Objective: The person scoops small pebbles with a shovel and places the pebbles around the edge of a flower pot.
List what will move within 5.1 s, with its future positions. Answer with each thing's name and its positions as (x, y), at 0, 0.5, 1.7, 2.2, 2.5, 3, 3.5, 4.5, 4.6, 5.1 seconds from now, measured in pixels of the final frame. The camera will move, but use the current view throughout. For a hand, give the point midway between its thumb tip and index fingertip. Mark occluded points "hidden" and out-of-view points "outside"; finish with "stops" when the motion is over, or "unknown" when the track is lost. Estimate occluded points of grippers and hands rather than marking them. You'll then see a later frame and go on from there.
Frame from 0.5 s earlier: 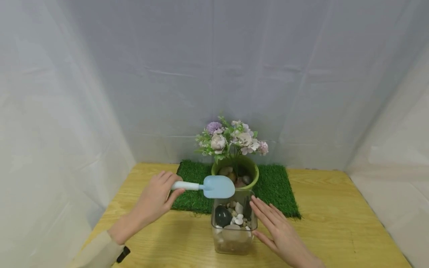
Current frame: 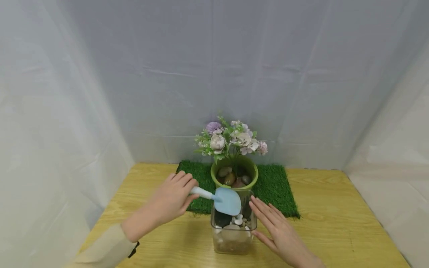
light blue shovel with white handle: (215, 197) (228, 200) (226, 204) (221, 201) (211, 198) (206, 190) (211, 173) (221, 174) (220, 175) (211, 170)
dark gray oval pebble: (247, 212) (247, 212) (246, 214) (243, 204) (233, 199) (228, 189) (231, 172) (236, 180) stops
left hand: (194, 189) (211, 189) (211, 190) (200, 193) (189, 193) (184, 186) (192, 169) (206, 165) (206, 166) (197, 162)

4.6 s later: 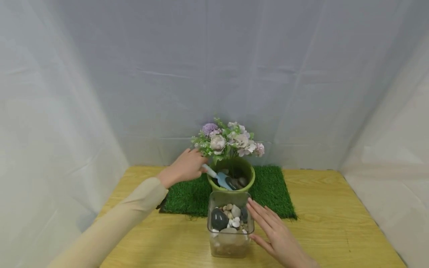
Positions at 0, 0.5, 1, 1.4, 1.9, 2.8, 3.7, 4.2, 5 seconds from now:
light blue shovel with white handle: (217, 176) (208, 172) (195, 170) (192, 172) (193, 178) (224, 198) (230, 198) (224, 203) (223, 209)
bunch of small white pebbles: (235, 223) (235, 223) (235, 223) (235, 223) (235, 223) (235, 223) (241, 220) stops
left hand: (203, 168) (194, 164) (175, 166) (168, 173) (169, 173) (216, 191) (223, 189) (212, 195) (207, 199)

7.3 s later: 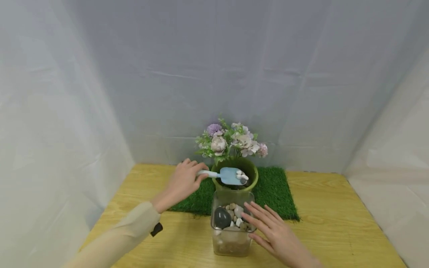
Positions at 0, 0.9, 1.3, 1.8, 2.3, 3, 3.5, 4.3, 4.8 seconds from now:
light blue shovel with white handle: (221, 176) (231, 167) (227, 169) (213, 174) (218, 192) (232, 209) (229, 208) stops
large beige oval pebble: (230, 234) (230, 234) (230, 234) (230, 234) (230, 234) (230, 234) (230, 232) (244, 223) (243, 219)
left hand: (204, 172) (218, 166) (213, 167) (196, 170) (203, 185) (225, 194) (226, 192) (214, 196) (213, 196)

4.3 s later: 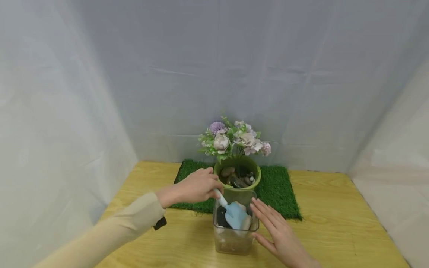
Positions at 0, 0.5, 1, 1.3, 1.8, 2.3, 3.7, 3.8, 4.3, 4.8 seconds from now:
light blue shovel with white handle: (227, 207) (229, 206) (216, 199) (210, 199) (203, 184) (201, 169) (203, 165) (203, 164) (204, 160) (208, 166)
large beige oval pebble: (246, 221) (245, 217) (239, 209) (236, 206) (227, 184) (223, 169) (218, 172) (218, 172) (223, 181) hidden
left hand: (216, 194) (215, 194) (201, 189) (194, 189) (185, 178) (185, 164) (191, 157) (192, 156) (194, 154) (194, 160)

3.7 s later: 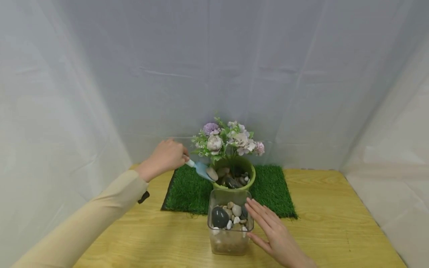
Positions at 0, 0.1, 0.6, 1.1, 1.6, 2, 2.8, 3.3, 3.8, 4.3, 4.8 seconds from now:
light blue shovel with white handle: (196, 166) (197, 165) (198, 161) (202, 167) (210, 182) (222, 199) (230, 218) (228, 210) (226, 204) (223, 207) (224, 210)
large beige oval pebble: (212, 173) (212, 173) (217, 182) hidden hidden hidden hidden hidden hidden hidden hidden
left hand: (185, 159) (186, 158) (187, 156) (188, 161) (195, 172) (211, 188) (228, 196) (231, 200) (221, 192) (213, 194) (212, 200)

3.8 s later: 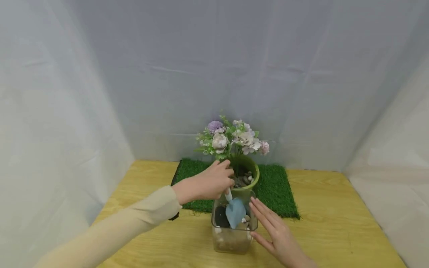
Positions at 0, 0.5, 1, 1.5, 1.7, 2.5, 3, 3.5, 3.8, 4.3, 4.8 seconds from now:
light blue shovel with white handle: (231, 203) (227, 205) (228, 209) (226, 206) (228, 211) (217, 206) (208, 201) (207, 186) (216, 175) (224, 175) (225, 170)
tan pebble with small white pebbles: hidden hidden (246, 225) (246, 222) (247, 224) (240, 213) (229, 203) (228, 187) (234, 174) (238, 180) (245, 182)
left hand: (225, 190) (217, 193) (216, 198) (213, 195) (216, 199) (200, 196) (188, 194) (188, 182) (198, 172) (211, 168) (212, 164)

